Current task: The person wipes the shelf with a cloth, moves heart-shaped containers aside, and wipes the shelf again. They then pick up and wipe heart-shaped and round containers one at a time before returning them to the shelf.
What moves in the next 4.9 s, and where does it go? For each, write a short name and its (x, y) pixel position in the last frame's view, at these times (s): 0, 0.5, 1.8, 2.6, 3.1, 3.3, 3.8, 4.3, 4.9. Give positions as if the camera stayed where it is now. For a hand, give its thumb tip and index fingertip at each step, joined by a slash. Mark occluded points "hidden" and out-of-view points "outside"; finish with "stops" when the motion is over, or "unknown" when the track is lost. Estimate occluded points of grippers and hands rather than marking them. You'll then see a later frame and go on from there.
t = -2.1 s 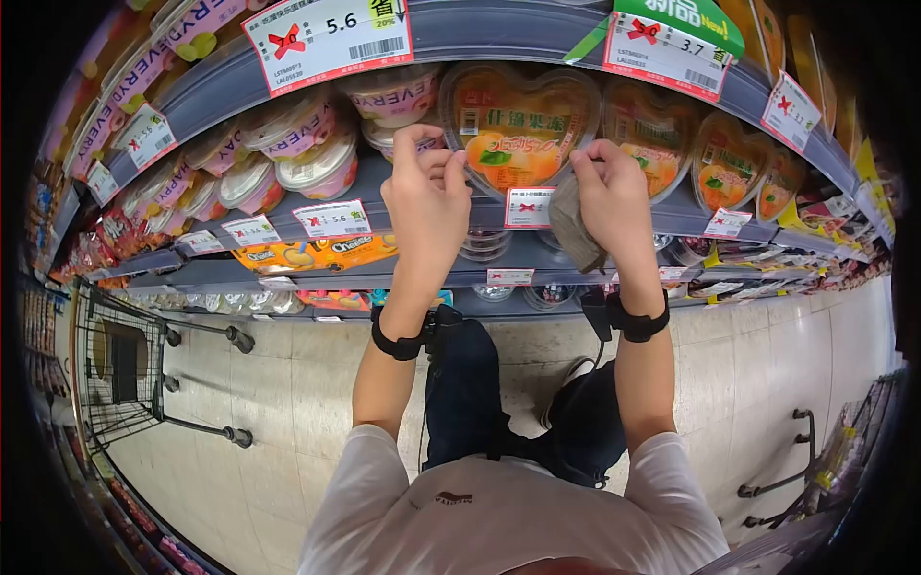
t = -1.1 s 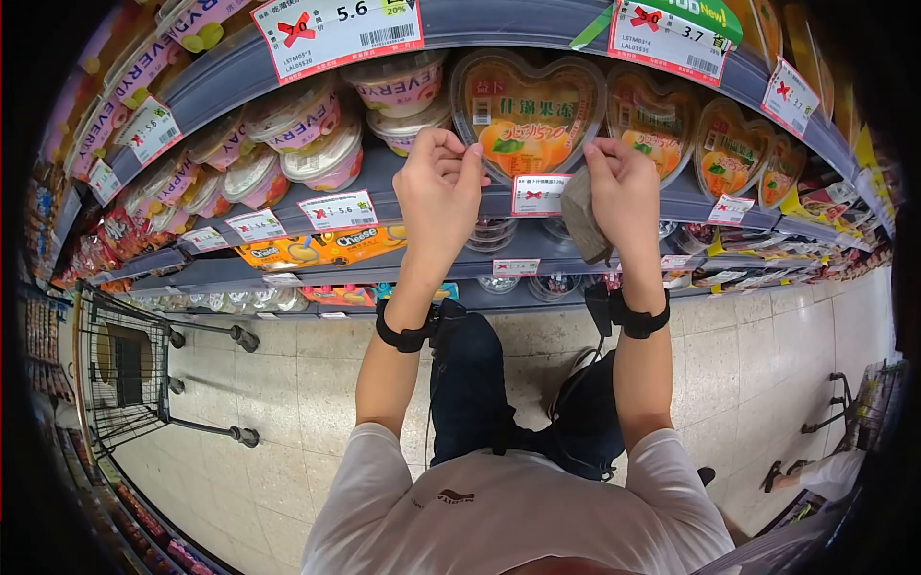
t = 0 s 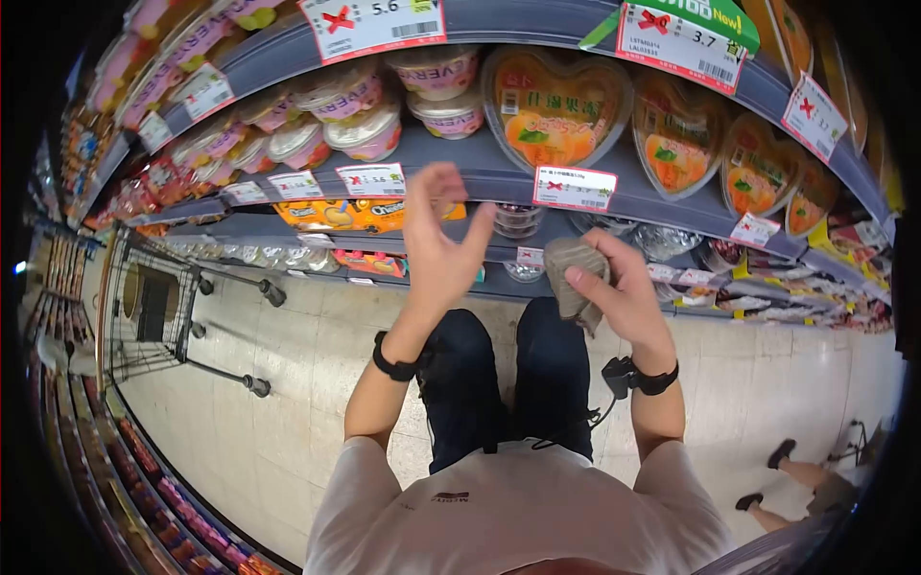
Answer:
gray cloth: (573, 276) (556, 216) (558, 219) (559, 220) (559, 219) (531, 241) (494, 318) (471, 328) (475, 315)
round pink tub with green fruit label: (435, 70) (435, 70) (437, 73) (425, 87) (398, 103) (377, 135) (420, 261) (401, 289) (391, 275)
round pink tub with red fruit label: (448, 114) (448, 114) (458, 105) (450, 127) (447, 131) (442, 163) hidden hidden hidden
left hand: (491, 206)/(453, 169) (468, 124)/(390, 81) (479, 110)/(423, 74) (478, 133)/(401, 79) (474, 150)/(369, 110) (452, 192)/(335, 164) (475, 335)/(385, 286) (335, 312)/(374, 278) (326, 276)/(388, 250)
right hand: (565, 273)/(567, 262) (544, 208)/(550, 207) (548, 199)/(549, 201) (548, 203)/(551, 205) (550, 202)/(551, 205) (511, 225)/(509, 207) (465, 259)/(443, 241) (441, 283)/(423, 262) (423, 280)/(426, 252)

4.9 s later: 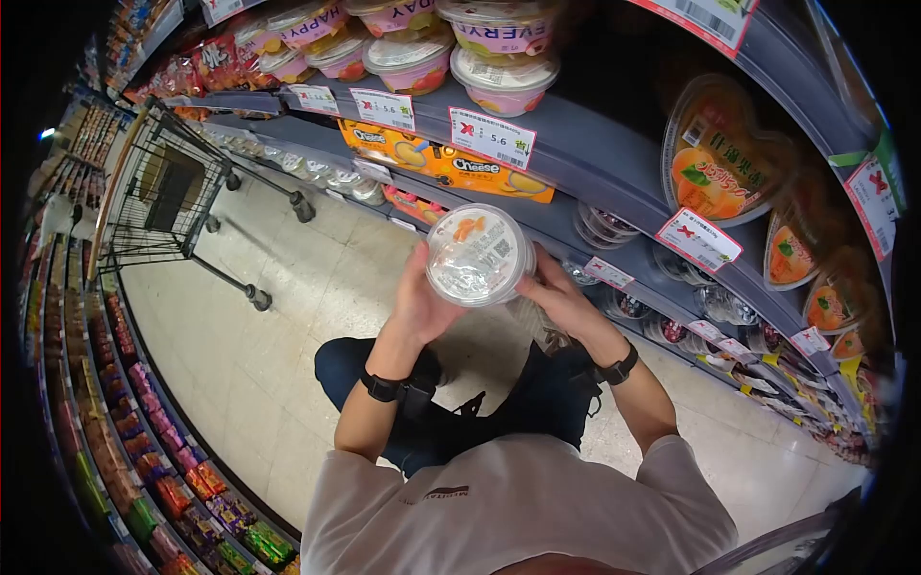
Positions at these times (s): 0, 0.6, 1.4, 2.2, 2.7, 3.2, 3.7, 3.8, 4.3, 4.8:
gray cloth: (550, 328) (515, 276) (550, 127) (562, 105) (569, 105) hidden hidden hidden hidden hidden
round pink tub with green fruit label: (476, 256) (423, 230) (400, 222) (406, 205) (416, 200) (415, 204) (415, 208) (413, 207) (394, 214) (422, 391)
round pink tub with red fruit label: hidden (470, 237) (449, 225) (460, 213) (466, 214) (462, 217) (458, 220) (456, 219) (437, 219) (495, 405)
left hand: (398, 233)/(474, 221) (374, 224)/(449, 207) (349, 215)/(417, 190) (362, 199)/(428, 177) (377, 199)/(439, 179) unknown
right hand: (512, 274)/(513, 236) (489, 296)/(523, 233) (563, 166)/(555, 129) (565, 116)/(573, 100) (573, 123)/(580, 118) (573, 69)/(585, 64) (576, 82)/(587, 82) (589, 76)/(600, 74) (582, 50)/(594, 52) (595, 114)/(605, 120)

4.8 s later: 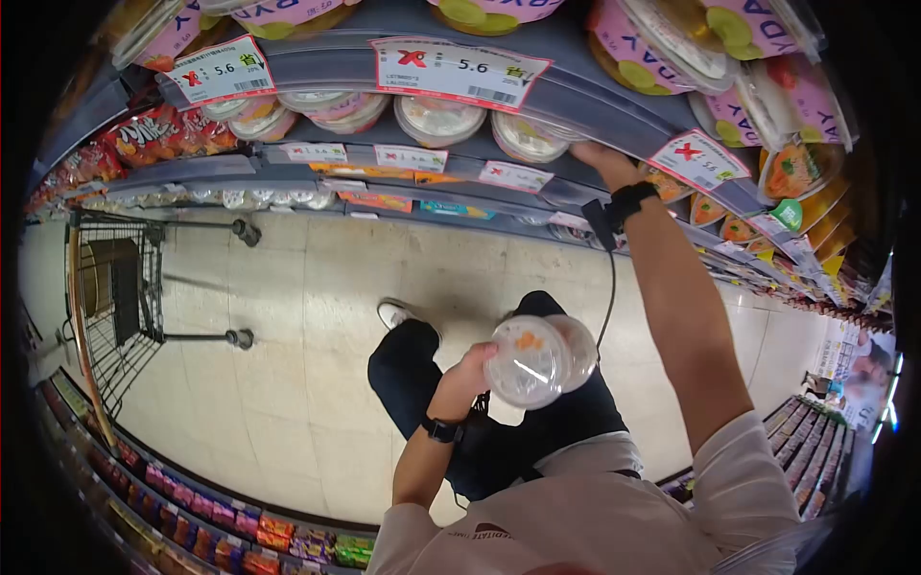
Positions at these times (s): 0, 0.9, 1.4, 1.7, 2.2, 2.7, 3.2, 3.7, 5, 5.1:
gray cloth: hidden (579, 167) (556, 172) (572, 169) (584, 169) (589, 156) (591, 160) (592, 163) (654, 426) (652, 423)
round pink tub with green fruit label: (527, 362) (553, 500) (566, 504) (577, 503) (584, 504) (551, 517) (535, 521) (535, 525) (590, 384) (602, 379)
round pink tub with red fruit label: (574, 352) (602, 467) (613, 469) (627, 467) (635, 466) (600, 483) (584, 485) (589, 493) (617, 328) (633, 324)
left hand: (481, 346)/(521, 334) (528, 507)/(564, 472) (548, 489)/(565, 473) (558, 504)/(575, 493) (563, 497)/(581, 476) (527, 501)/(558, 473) (499, 513)/(545, 487) (507, 515)/(543, 490) (548, 388)/(546, 339) (583, 390)/(561, 329)
right hand: (562, 119)/(563, 115) (558, 186)/(548, 155) (556, 188)/(542, 162) (575, 195)/(562, 174) (574, 189)/(580, 162) (580, 166)/(582, 151) (563, 148)/(566, 148) (575, 181)/(592, 173) (631, 405)/(632, 357) (632, 398)/(630, 345)

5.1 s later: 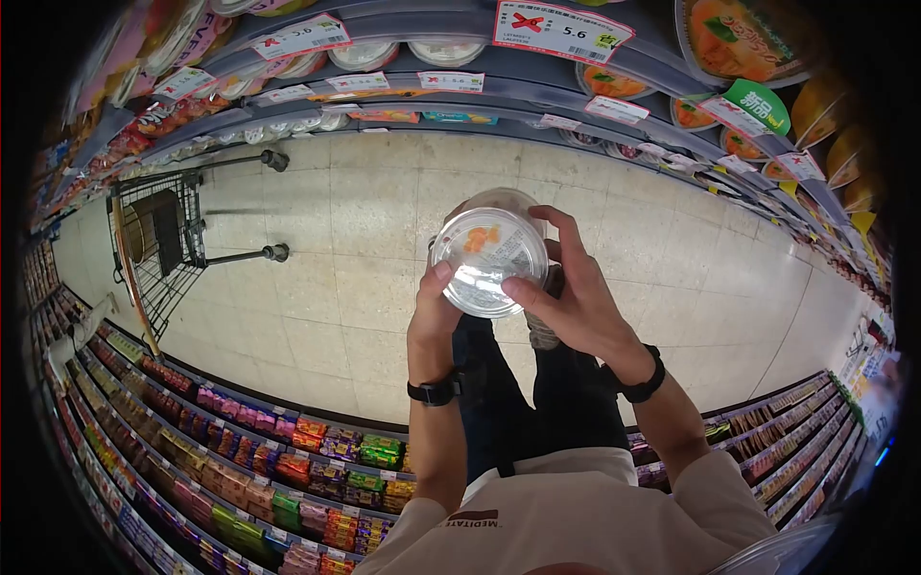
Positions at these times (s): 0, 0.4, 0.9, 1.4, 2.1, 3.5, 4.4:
gray cloth: (544, 319) (550, 326) (604, 334) (629, 343) (661, 337) (592, 227) (572, 116)
round pink tub with green fruit label: (489, 262) (517, 268) (645, 286) (666, 296) (702, 284) (549, 162) (540, 49)
round pink tub with red fruit label: (507, 204) (517, 200) (492, 189) (496, 140) (516, 72) (536, 52) (536, 52)
left hand: (445, 263)/(474, 215) (421, 232)/(494, 205) (475, 191)/(454, 145) (471, 139)/(497, 135) (527, 65)/(508, 62) (548, 168)/(528, 153) (532, 118)/(526, 99)
right hand: (507, 282)/(531, 232) (539, 284)/(545, 227) (689, 303)/(650, 253) (707, 309)/(664, 274) (729, 307)/(687, 299) (583, 160)/(572, 171) (579, 45)/(558, 47)

